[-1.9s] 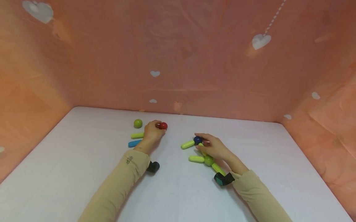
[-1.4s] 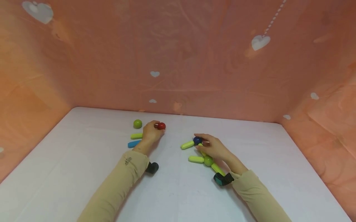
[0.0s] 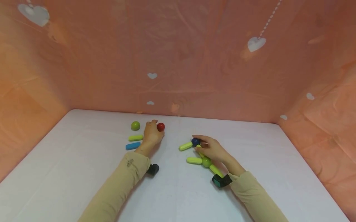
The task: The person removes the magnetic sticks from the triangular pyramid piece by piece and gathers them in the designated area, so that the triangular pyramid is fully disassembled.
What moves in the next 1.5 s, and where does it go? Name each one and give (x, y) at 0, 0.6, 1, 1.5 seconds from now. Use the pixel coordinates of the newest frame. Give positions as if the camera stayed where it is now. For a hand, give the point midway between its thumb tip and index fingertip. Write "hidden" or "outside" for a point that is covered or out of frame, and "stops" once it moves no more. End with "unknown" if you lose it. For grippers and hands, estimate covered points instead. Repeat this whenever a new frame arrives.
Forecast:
left hand: (158, 127) (168, 136) (175, 144) (176, 145)

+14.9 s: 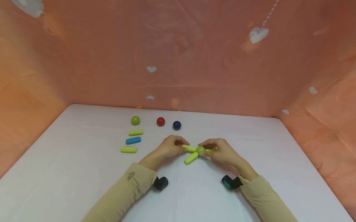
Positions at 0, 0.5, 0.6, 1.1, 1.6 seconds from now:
lime magnetic stick: (190, 148) (190, 148) (189, 149) (189, 150) (174, 155)
left hand: (186, 148) (185, 149) (185, 149) (185, 150) (168, 156)

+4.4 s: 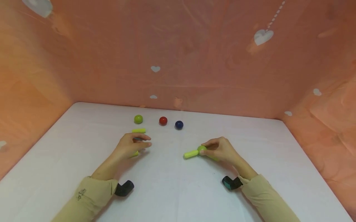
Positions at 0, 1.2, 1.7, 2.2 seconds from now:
left hand: (148, 142) (179, 147) (184, 150) (186, 150)

